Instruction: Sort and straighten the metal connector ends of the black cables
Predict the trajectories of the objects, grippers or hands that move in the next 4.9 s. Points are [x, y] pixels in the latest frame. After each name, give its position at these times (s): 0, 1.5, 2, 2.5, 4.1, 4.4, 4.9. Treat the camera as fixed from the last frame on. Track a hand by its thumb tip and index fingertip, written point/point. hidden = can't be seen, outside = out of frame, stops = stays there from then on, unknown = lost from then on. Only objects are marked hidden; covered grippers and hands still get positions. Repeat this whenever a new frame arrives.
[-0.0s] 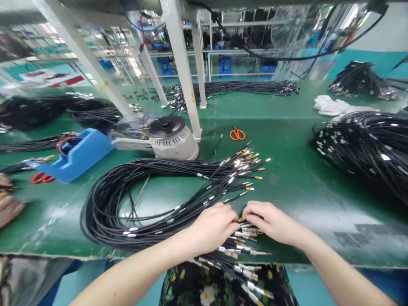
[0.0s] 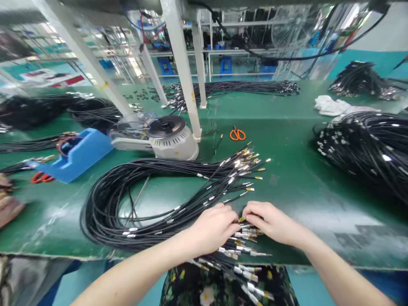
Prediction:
looped bundle of black cables: [163, 225] [133, 216] [147, 206] [155, 216] [159, 220] [159, 221] [160, 223]
left hand: [239, 225]/[237, 227] [153, 156]/[156, 154] [168, 169]/[168, 166] [143, 174]/[137, 156] [148, 157]/[152, 161] [148, 158]/[150, 162] [141, 156]/[141, 159]

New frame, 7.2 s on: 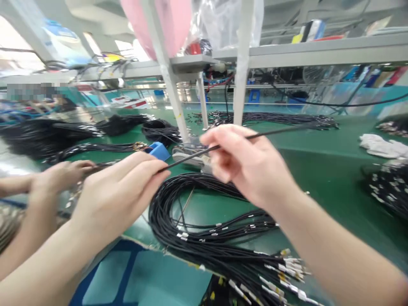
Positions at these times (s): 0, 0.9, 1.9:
single black cable: [191, 156] [104, 182] [197, 131]
left hand: [162, 174]/[166, 170] [130, 235]/[136, 236] [217, 274]/[219, 245]

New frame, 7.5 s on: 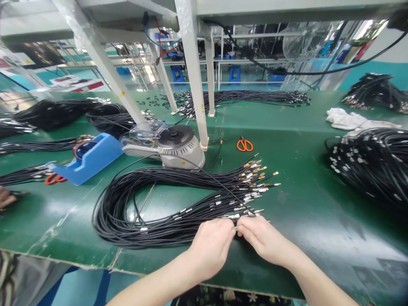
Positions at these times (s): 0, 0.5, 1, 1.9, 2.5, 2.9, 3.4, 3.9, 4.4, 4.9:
single black cable: hidden hidden [187, 179] [193, 184] [190, 181] [209, 164] [217, 165] stops
left hand: [232, 229]/[232, 239] [253, 213]/[250, 208] [267, 217]/[261, 215] [273, 233]/[263, 243] [266, 222]/[259, 228] [255, 146]/[257, 124] [270, 228]/[262, 229] [270, 228]/[262, 237] [268, 229]/[263, 237] [272, 218]/[269, 228]
right hand: [240, 225]/[243, 239] [275, 220]/[272, 222] [285, 217]/[283, 220] [276, 232]/[289, 248] [277, 226]/[280, 239] [267, 234]/[259, 227] [282, 220]/[283, 230] [275, 229]/[282, 245] [275, 230]/[280, 244] [278, 229]/[279, 240]

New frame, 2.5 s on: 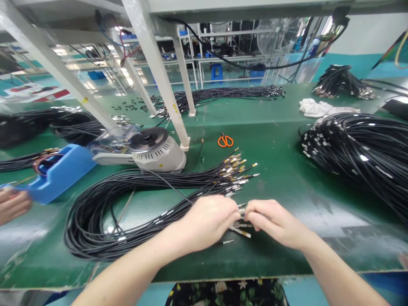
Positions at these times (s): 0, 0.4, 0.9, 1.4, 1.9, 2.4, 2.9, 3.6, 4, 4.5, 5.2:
single black cable: [167, 183] [188, 163] [197, 164] [197, 164] [197, 164] [197, 164] [197, 164] hidden hidden hidden hidden
single black cable: hidden hidden hidden hidden hidden [178, 224] [137, 193] [167, 197] stops
left hand: [236, 210]/[232, 218] [227, 140]/[226, 119] [245, 215]/[240, 219] [246, 216]/[240, 226] [246, 217]/[242, 226] [243, 206]/[243, 216] [98, 109]/[119, 115] [240, 222]/[235, 229] [241, 222]/[237, 231] stops
right hand: [248, 212]/[252, 224] [245, 222]/[238, 217] [255, 206]/[256, 216] [251, 216]/[258, 230] [251, 217]/[257, 230] [253, 215]/[255, 226] [249, 240]/[250, 241] [251, 220]/[254, 229] [250, 223]/[257, 236] [248, 226]/[254, 238] [247, 225]/[252, 237]

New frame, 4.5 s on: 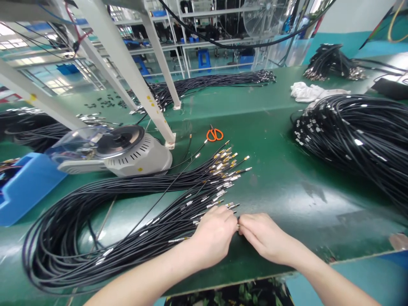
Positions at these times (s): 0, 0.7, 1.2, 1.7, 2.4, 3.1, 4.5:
left hand: [233, 226]/[232, 233] [235, 225]/[232, 232] [153, 175]/[165, 176] [189, 147]/[187, 134] [235, 213]/[230, 222] [220, 203]/[223, 211] [197, 197]/[197, 202]
right hand: [241, 226]/[248, 238] [241, 226]/[246, 238] [243, 222]/[242, 229] [241, 205]/[240, 208] [242, 212]/[247, 224] [242, 215]/[244, 224] [225, 198]/[224, 204]

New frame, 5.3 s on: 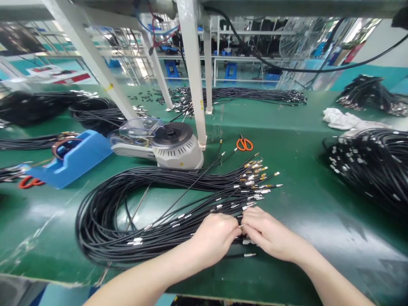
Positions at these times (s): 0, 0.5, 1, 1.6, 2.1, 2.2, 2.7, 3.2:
single black cable: [185, 238] [184, 239] [143, 206] [192, 213] [192, 213] [192, 213] hidden hidden
single black cable: hidden hidden hidden [205, 229] [207, 228] [207, 229] [217, 187] [159, 207]
left hand: [240, 226]/[236, 239] [242, 223]/[237, 235] [190, 171]/[189, 164] [250, 214]/[247, 221] [252, 214]/[252, 222] [252, 214]/[253, 221] [229, 188]/[231, 191] [119, 176]/[118, 176]
right hand: [244, 224]/[249, 238] [244, 222]/[250, 237] [260, 211]/[256, 215] [258, 211]/[262, 221] [257, 213]/[259, 223] [257, 213]/[258, 223] [260, 208]/[262, 219] [252, 212]/[249, 212]

